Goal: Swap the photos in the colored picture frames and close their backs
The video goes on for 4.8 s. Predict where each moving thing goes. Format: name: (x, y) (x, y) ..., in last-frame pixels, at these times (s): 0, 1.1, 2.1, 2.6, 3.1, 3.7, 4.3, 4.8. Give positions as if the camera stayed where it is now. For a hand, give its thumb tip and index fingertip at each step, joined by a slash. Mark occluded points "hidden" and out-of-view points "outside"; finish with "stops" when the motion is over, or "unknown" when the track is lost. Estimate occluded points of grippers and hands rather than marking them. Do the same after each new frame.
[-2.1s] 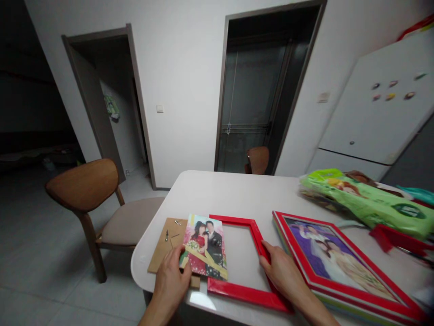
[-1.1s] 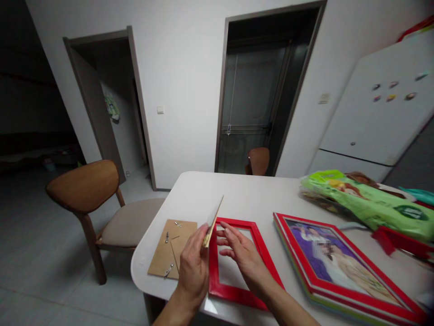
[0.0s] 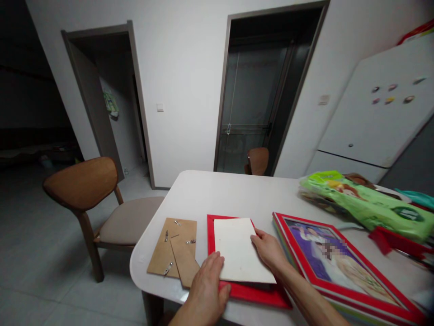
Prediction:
red picture frame: (242, 261) (242, 261) (242, 261) (239, 255) (238, 258) (236, 254) stops
brown backing board: (175, 248) (173, 246) (239, 253) (238, 253) (238, 255) (236, 251) stops
left hand: (223, 287)/(222, 258) (166, 274)/(167, 252) (231, 283)/(233, 267) (242, 311)/(232, 281) (239, 310)/(231, 278) (235, 307)/(228, 282) (230, 304)/(225, 281) (231, 306)/(226, 278)
right hand: (254, 237)/(245, 229) (192, 268)/(187, 239) (260, 282)/(250, 263) (255, 250)/(248, 249) (257, 252)/(251, 253) (244, 291)/(232, 285) (237, 281)/(226, 269) unknown

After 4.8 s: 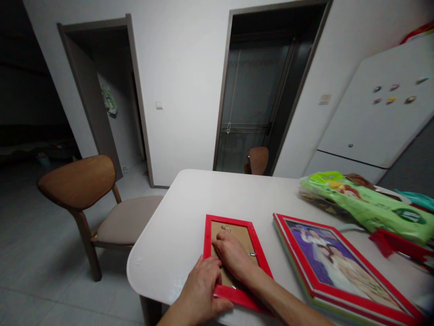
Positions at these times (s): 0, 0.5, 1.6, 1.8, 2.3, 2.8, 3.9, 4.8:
red picture frame: (235, 258) (234, 259) (277, 234) (330, 236) (354, 261) (279, 227) (250, 201) (242, 216)
photo of couple in red dress and suit: hidden hidden hidden (331, 231) (352, 257) (279, 225) (251, 196) (242, 215)
brown backing board: (234, 255) (234, 256) (268, 231) hidden hidden hidden hidden hidden
red picture frame: (335, 263) (335, 263) (335, 263) (335, 263) (335, 263) (269, 255) (236, 206) (236, 206)
lime green picture frame: (340, 310) (340, 310) (340, 310) (340, 310) (340, 310) (272, 263) (240, 230) (240, 230)
left hand: (231, 311)/(226, 281) (232, 313)/(226, 284) (268, 280)/(256, 271) (347, 272)/(293, 222) (333, 291)/(313, 258) (260, 253)/(252, 228) (277, 206)/(244, 175) (234, 224)/(238, 229)

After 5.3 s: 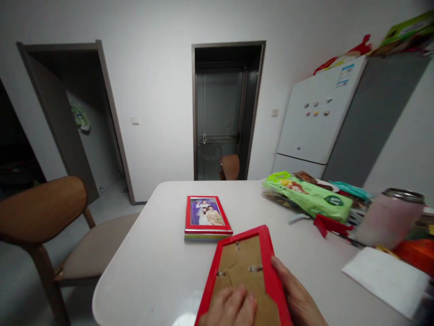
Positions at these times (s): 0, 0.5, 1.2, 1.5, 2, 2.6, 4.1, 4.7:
red picture frame: (243, 285) (219, 290) (218, 294) (218, 293) (216, 291) (217, 289) (219, 274) (220, 273)
brown backing board: (241, 284) (217, 288) (214, 290) (213, 290) (211, 288) (213, 290) (171, 287) (158, 286)
left hand: (248, 319)/(255, 299) (238, 320)/(242, 311) (199, 311)/(192, 273) (194, 305)/(194, 275) (193, 302)/(193, 272) (193, 300)/(192, 270) (159, 265)/(162, 274) (172, 278)/(171, 255)
right hand: (272, 257)/(254, 245) (240, 274)/(233, 257) (236, 273)/(229, 264) (201, 276)/(199, 279) (210, 257)/(207, 250) (218, 273)/(206, 260) (233, 269)/(232, 255) (241, 262)/(236, 243)

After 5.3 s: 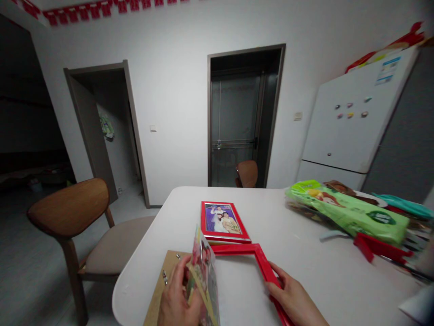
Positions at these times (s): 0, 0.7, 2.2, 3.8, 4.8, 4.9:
red picture frame: (241, 285) (248, 297) (244, 297) (244, 297) (245, 303) (245, 302)
photo of couple in red dress and suit: (204, 276) (213, 300) (256, 303) hidden hidden hidden
brown backing board: (170, 285) (170, 285) (170, 285) (239, 293) stops
left hand: (195, 286)/(191, 258) (191, 323)/(189, 293) outside/(236, 306) outside/(236, 321) outside outside
right hand: (266, 278)/(263, 259) (273, 285)/(271, 270) (266, 278)/(253, 262) outside/(259, 309) outside/(255, 310) outside

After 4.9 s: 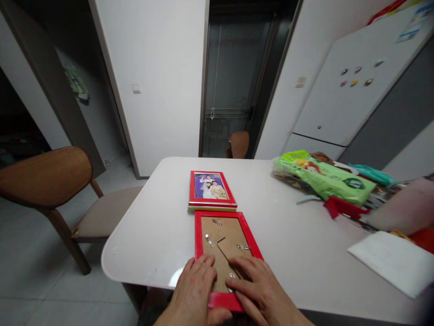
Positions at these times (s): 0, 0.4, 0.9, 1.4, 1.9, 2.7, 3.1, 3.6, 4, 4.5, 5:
red picture frame: (227, 257) (227, 257) (225, 256) (225, 258) (223, 256) (260, 246) (293, 236) (297, 229) (297, 235) stops
brown backing board: (226, 254) (226, 254) (225, 254) (224, 255) (223, 254) (260, 244) hidden hidden hidden hidden (227, 258)
red picture frame: (210, 187) (210, 187) (210, 187) (210, 187) (210, 187) (210, 187) (210, 187) (210, 187) (211, 185) (216, 215) (224, 261)
left hand: (228, 321)/(219, 278) (227, 324)/(219, 281) (227, 325)/(218, 277) outside/(217, 272) (226, 318)/(218, 277) (257, 295)/(255, 287) (300, 263)/(274, 229) (295, 258)/(284, 237) (218, 208)/(216, 209) (208, 219)/(206, 211) (247, 299)/(257, 290)
right hand: (241, 289)/(227, 280) (235, 292)/(223, 286) (232, 281)/(223, 285) (207, 240)/(207, 252) (216, 219)/(217, 223) (272, 247)/(257, 241) (313, 227)/(304, 219) (326, 221)/(325, 217) (227, 208)/(227, 193) (223, 227)/(223, 209) (252, 248)/(240, 240)

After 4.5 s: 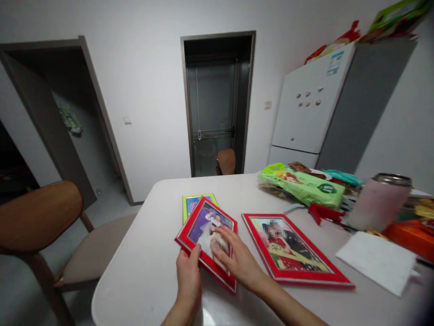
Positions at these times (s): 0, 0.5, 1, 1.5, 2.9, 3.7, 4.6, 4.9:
red picture frame: (210, 237) (221, 287) (219, 288) (218, 286) (215, 286) (219, 296) (222, 287) (229, 285)
brown backing board: hidden (219, 284) (216, 285) (215, 283) (212, 281) (203, 276) (162, 290) (154, 289)
left hand: (200, 243)/(199, 235) outside/(254, 314) outside/(249, 311) (196, 293)/(187, 261) (195, 288)/(188, 259) (193, 273)/(192, 260) (148, 277)/(147, 268) (207, 294)/(203, 266)
right hand: (216, 249)/(215, 231) (243, 268)/(234, 261) (241, 272)/(233, 255) (230, 263)/(226, 261) (224, 318)/(214, 312) (213, 284)/(203, 264) (239, 265)/(237, 247) (242, 257)/(242, 239)

